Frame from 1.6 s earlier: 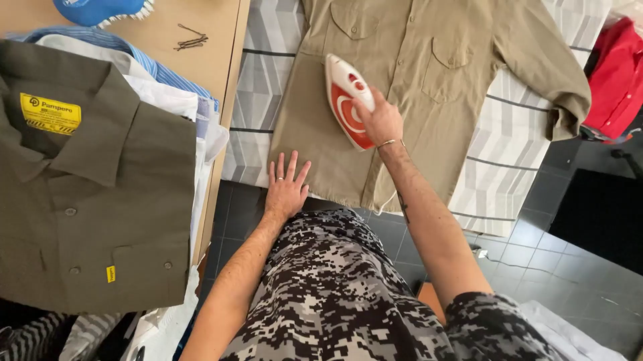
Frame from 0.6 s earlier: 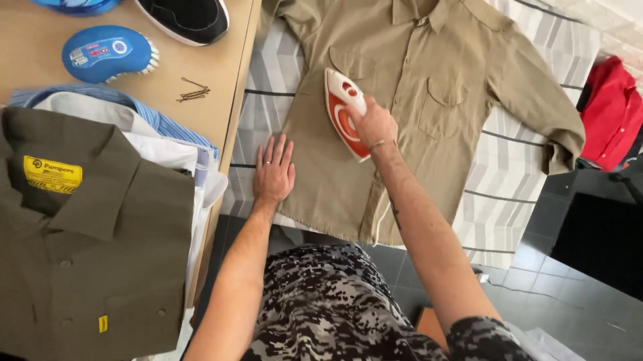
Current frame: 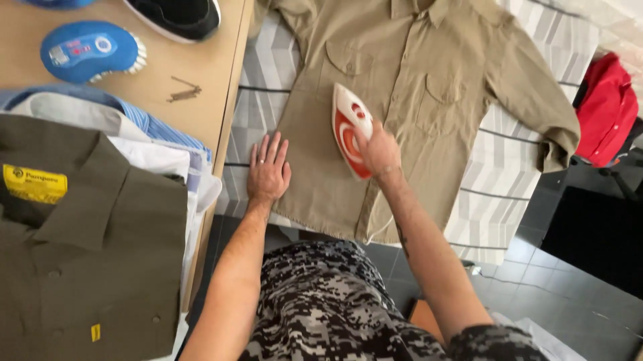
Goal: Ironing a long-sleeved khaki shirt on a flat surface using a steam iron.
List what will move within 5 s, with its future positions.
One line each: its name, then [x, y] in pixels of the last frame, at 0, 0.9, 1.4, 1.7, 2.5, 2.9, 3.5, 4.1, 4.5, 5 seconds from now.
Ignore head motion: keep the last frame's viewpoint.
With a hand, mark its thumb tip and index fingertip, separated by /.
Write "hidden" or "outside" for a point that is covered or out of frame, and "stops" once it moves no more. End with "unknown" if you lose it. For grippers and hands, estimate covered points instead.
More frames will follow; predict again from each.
red and white steam iron: [352, 130] [352, 111] [357, 109] [369, 96] [330, 160] [311, 173] [313, 181] [313, 185] [336, 147] [340, 158]
khaki long-sleeved shirt: [394, 108] [394, 108] [394, 108] [394, 108] [394, 108] [393, 107] [399, 113] [398, 113] [395, 106] [390, 126]
left hand: [287, 164]/[288, 140] [286, 165]/[287, 142] [287, 166]/[288, 142] [288, 166]/[289, 144] [271, 172]/[268, 155] [271, 198]/[272, 201] [271, 201]/[274, 204] [273, 201]/[275, 203] [271, 206]/[272, 203] outside
right hand: [355, 129]/[370, 128] [359, 95]/[370, 106] [362, 94]/[375, 107] [374, 78]/[386, 91] [327, 162]/[344, 150] [307, 175]/[318, 154] [310, 188]/[318, 162] [309, 190]/[318, 164] [335, 144]/[352, 139] [335, 152]/[351, 145]

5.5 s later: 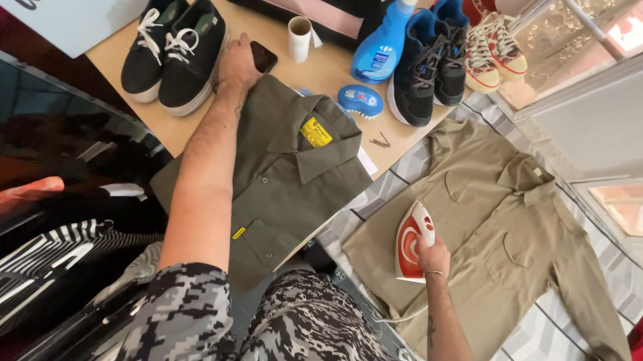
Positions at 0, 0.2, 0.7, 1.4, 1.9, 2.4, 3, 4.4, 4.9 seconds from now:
red and white steam iron: [414, 243] [414, 245] [413, 244] [413, 243] [413, 243] [411, 245] [393, 247] outside [508, 342]
black smartphone: [260, 57] [256, 58] [255, 70] [253, 70] [248, 69] [248, 69] [248, 69] hidden hidden
left hand: [264, 74]/[247, 42] [267, 76]/[241, 43] [252, 92]/[245, 57] [261, 93]/[256, 70] [237, 75]/[216, 37] [244, 106]/[233, 75] [340, 266]/[354, 259] [394, 262]/[408, 239] [395, 340]/[404, 336]
right hand: [420, 235]/[426, 240] [419, 237]/[424, 240] [420, 236]/[424, 243] [421, 237]/[425, 242] [418, 235]/[423, 240] [415, 237]/[423, 241] [392, 250]/[403, 237] outside [505, 352]/[512, 331]

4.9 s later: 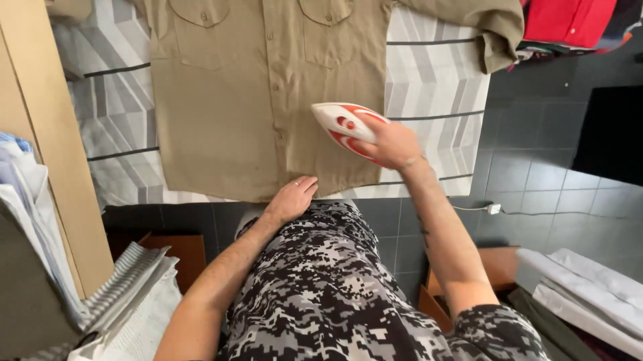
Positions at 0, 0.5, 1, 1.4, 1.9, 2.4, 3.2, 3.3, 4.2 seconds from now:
red and white steam iron: [352, 129] [343, 117] [474, 128] [378, 118] [336, 128] [326, 137] [318, 128] [316, 131] [325, 154]
khaki long-sleeved shirt: [274, 72] [274, 72] [273, 87] stops
left hand: [313, 195]/[318, 184] [342, 193]/[340, 194] [375, 178]/[373, 181] [378, 187]/[373, 182] [290, 171]/[280, 175] [295, 167]/[289, 169] [288, 178]/[283, 184] stops
right hand: [351, 143]/[352, 112] [343, 123]/[350, 93] [478, 135]/[487, 114] [380, 129]/[383, 97] [333, 136]/[334, 109] [323, 142]/[324, 116] [314, 130]/[316, 108] [313, 133]/[312, 110] [328, 167]/[322, 144]

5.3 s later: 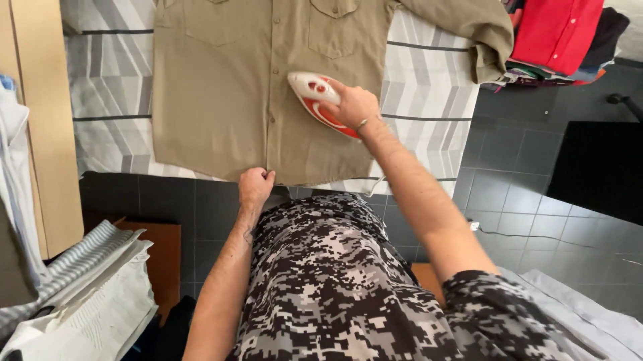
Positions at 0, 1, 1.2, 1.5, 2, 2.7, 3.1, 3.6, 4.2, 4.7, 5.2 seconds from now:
red and white steam iron: [323, 102] [308, 103] [308, 107] [315, 85] [309, 79] [307, 78] [329, 99] [325, 119] [326, 92] [331, 130] [345, 126]
right hand: [320, 103]/[326, 83] [306, 105]/[313, 83] [308, 116]/[309, 94] [314, 82]/[321, 68] [307, 76]/[314, 57] [305, 74]/[316, 60] [326, 100]/[337, 84] [323, 124]/[329, 104] [321, 91]/[333, 75] [326, 131]/[343, 118] [342, 123]/[357, 114]

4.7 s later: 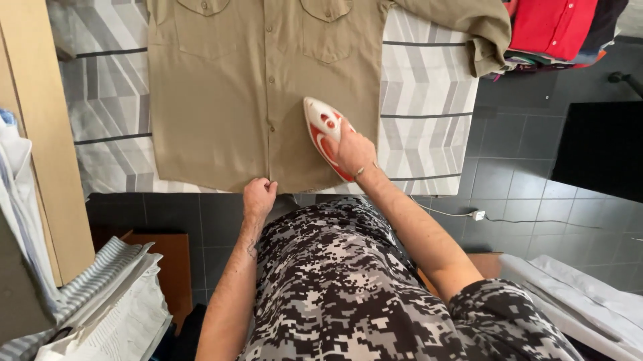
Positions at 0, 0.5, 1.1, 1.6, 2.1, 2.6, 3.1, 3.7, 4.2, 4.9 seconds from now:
red and white steam iron: [330, 136] [343, 131] [360, 95] [355, 119] [363, 102] [362, 129] [364, 123] [364, 126] [364, 136] [359, 122]
khaki long-sleeved shirt: [269, 68] [270, 68] [271, 67] [272, 71] [276, 70] [280, 64] [285, 69] stops
left hand: [275, 183]/[270, 187] [276, 183]/[270, 188] [276, 183]/[270, 187] [277, 183]/[271, 187] [280, 182]/[274, 185] [283, 178]/[278, 182] [287, 174]/[282, 179] stops
right hand: [325, 138]/[341, 123] [340, 129]/[354, 118] [365, 84]/[378, 86] [360, 117]/[375, 99] [376, 93]/[373, 100] [367, 128]/[371, 132] [380, 102]/[367, 126] [386, 111]/[372, 126] [380, 125]/[371, 137] [357, 124]/[371, 114]

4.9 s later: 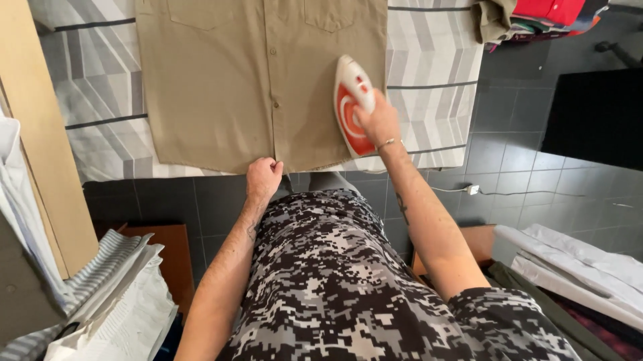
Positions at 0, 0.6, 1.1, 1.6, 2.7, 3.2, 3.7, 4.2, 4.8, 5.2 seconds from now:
red and white steam iron: [355, 105] [322, 126] [307, 139] [316, 119] [354, 121] [357, 79] [361, 130] [492, 229] [369, 57] [360, 35]
khaki long-sleeved shirt: [272, 50] [271, 49] [268, 49] [266, 51] [262, 47] [263, 44] [260, 43] [256, 45] [250, 37] [250, 37]
left hand: [281, 163]/[276, 167] [280, 165]/[276, 167] [278, 165]/[273, 170] [275, 168]/[271, 173] [272, 171]/[268, 175] [273, 170]/[269, 172] [273, 171]/[268, 176] [284, 149]/[276, 158] [299, 134]/[290, 109] [301, 136]/[298, 114]
right hand: [353, 107]/[367, 95] [319, 135]/[327, 109] [309, 155]/[302, 127] [313, 127]/[316, 96] [350, 118]/[367, 108] [347, 66]/[366, 65] [356, 131]/[371, 117] [490, 234]/[484, 200] [378, 43]/[382, 32] [362, 17]/[373, 10]

